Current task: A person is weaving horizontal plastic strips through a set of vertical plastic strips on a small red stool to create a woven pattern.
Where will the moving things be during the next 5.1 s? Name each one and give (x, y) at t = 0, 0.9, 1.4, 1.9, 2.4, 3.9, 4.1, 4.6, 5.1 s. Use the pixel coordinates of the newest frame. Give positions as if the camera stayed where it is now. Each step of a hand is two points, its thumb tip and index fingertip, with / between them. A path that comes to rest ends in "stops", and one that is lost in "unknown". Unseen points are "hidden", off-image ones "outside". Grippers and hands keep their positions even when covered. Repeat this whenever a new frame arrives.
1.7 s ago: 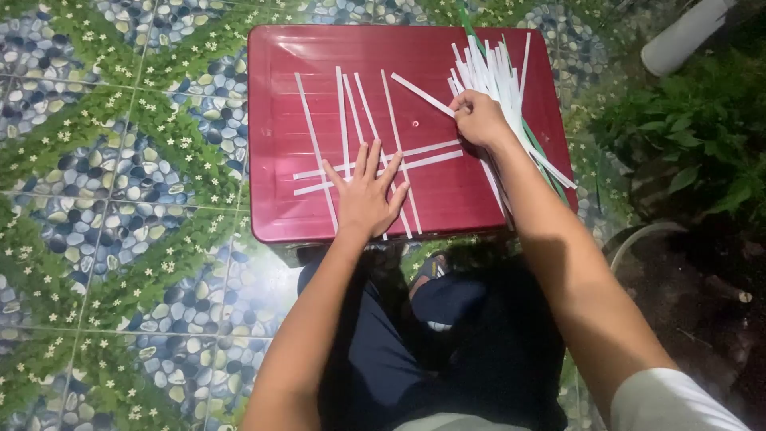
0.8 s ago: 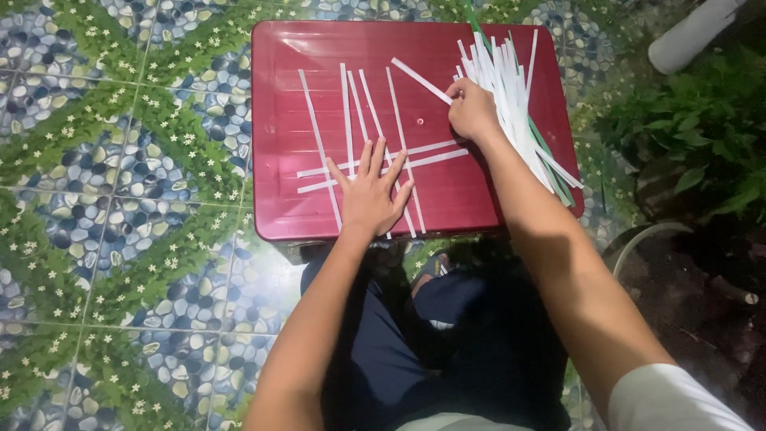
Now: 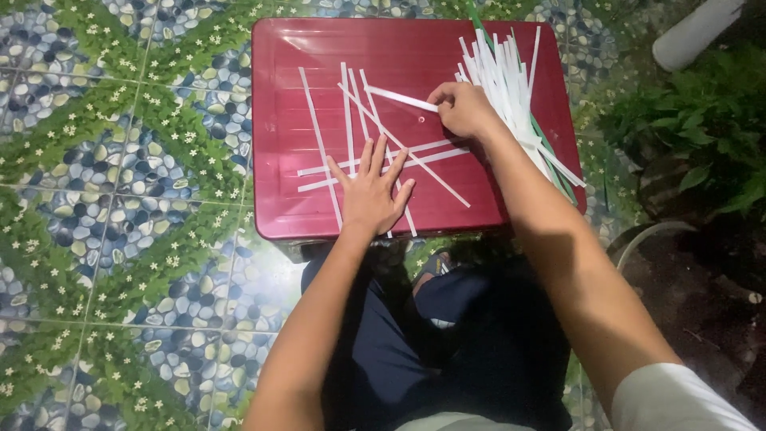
white plastic strip: (452, 114) (445, 186) (429, 202) (471, 131) (465, 99) (453, 114) (447, 118) (443, 123) (427, 123)
right hand: (444, 109)/(428, 107) (434, 192)/(438, 188) (415, 205)/(418, 202) (460, 120)/(451, 126) (445, 83)/(434, 91) (423, 114)/(412, 114) (421, 115)/(408, 112) (416, 119)/(405, 116) (407, 122)/(404, 101)

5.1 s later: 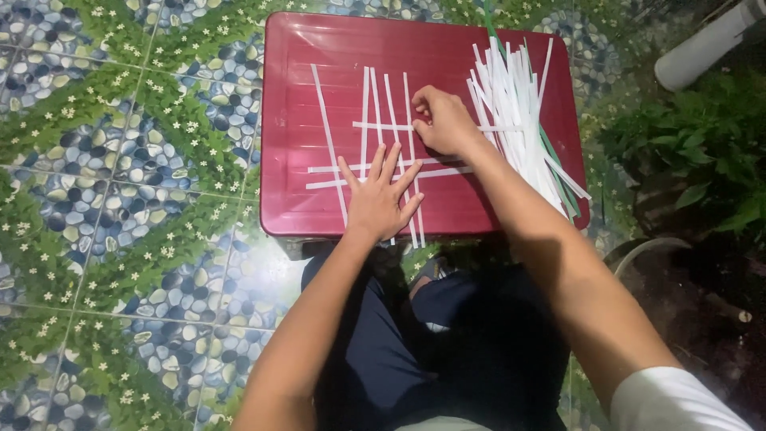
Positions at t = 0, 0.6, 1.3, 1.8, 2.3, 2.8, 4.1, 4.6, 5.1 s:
white plastic strip: (437, 127) (433, 128) (417, 129) (407, 129) (409, 130) (406, 135) (401, 138) (396, 152) (396, 155)
left hand: (421, 194)/(422, 162) (419, 195)/(415, 171) (414, 197)/(412, 174) (414, 197)/(409, 177) (414, 196)/(410, 175) (414, 198)/(409, 179) (424, 195)/(417, 166) stops
right hand: (417, 125)/(415, 103) (368, 128)/(371, 124) (352, 126)/(354, 126) (341, 133)/(341, 127) (346, 134)/(347, 130) (344, 140)/(345, 136) (411, 146)/(402, 137) (407, 156)/(397, 153) (407, 158)/(397, 155)

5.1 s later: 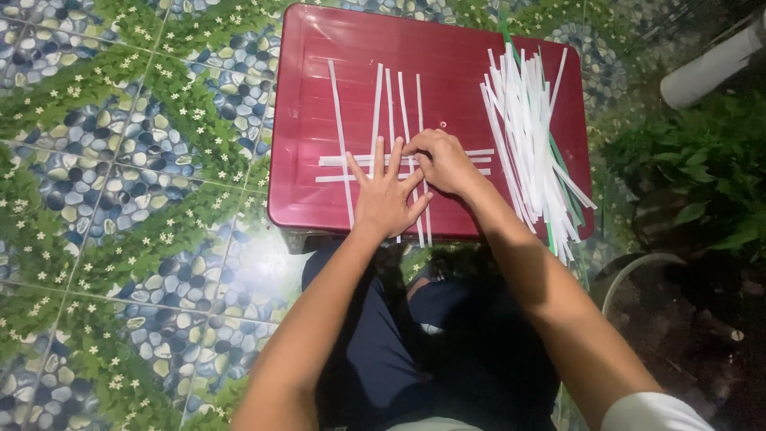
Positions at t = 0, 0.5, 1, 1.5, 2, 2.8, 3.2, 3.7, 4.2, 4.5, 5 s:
right hand: (417, 158)/(408, 155) (416, 158)/(406, 153) (414, 163)/(407, 154) (431, 177)/(423, 154) (430, 168)/(424, 154) (455, 159)/(449, 154) (452, 170)/(444, 167) (448, 179)/(431, 165) (446, 175)/(435, 162) (441, 173)/(433, 158) (443, 168)/(435, 149)

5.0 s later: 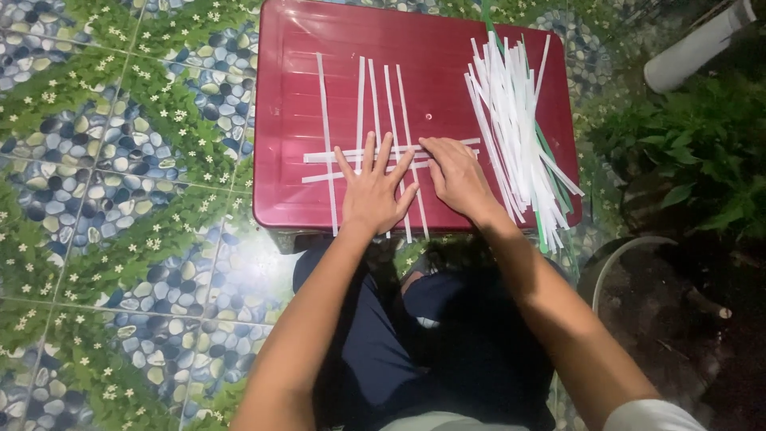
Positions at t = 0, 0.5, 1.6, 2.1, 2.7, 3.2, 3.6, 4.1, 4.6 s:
right hand: (431, 161)/(421, 142) (427, 164)/(415, 141) (336, 185)/(330, 107) (406, 145)/(398, 139) (408, 143)/(402, 138) (422, 186)/(405, 137) (422, 172)/(420, 123) (493, 148)/(505, 126) (489, 157)/(501, 151)

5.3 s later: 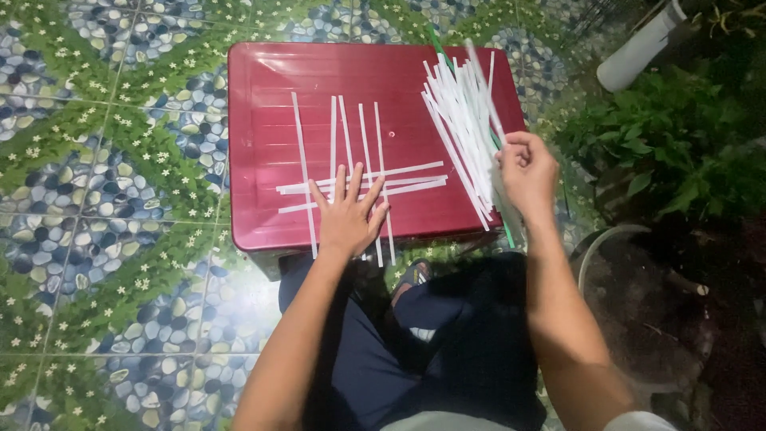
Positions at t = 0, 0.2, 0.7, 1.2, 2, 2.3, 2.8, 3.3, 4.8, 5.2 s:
white plastic strip: (500, 138) (495, 131) (439, 186) (428, 191) (436, 184) (439, 178) (440, 171) (435, 160) (438, 161) (432, 159)
right hand: (509, 151)/(506, 140) (505, 161)/(507, 144) (436, 201)/(434, 187) (433, 201)/(425, 188) (441, 192)/(434, 187) (446, 184)/(439, 181) (442, 172)/(429, 163) (423, 167)/(419, 158) (395, 144)/(389, 144) (389, 161)/(384, 157)

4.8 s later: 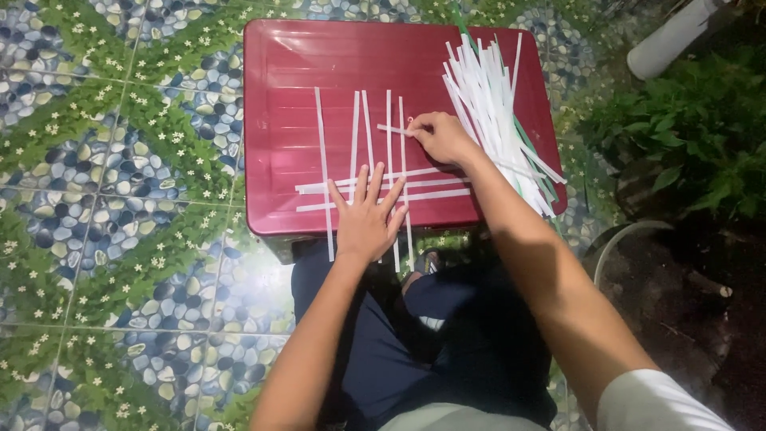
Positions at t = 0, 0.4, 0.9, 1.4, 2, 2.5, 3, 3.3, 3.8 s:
right hand: (414, 131)/(408, 130) (408, 148)/(402, 144) (404, 155)/(400, 149) (397, 167)/(397, 166) (345, 128)/(351, 73) (340, 120)/(338, 73) (342, 125)/(341, 84) (342, 138)/(344, 82) (355, 144)/(344, 81)

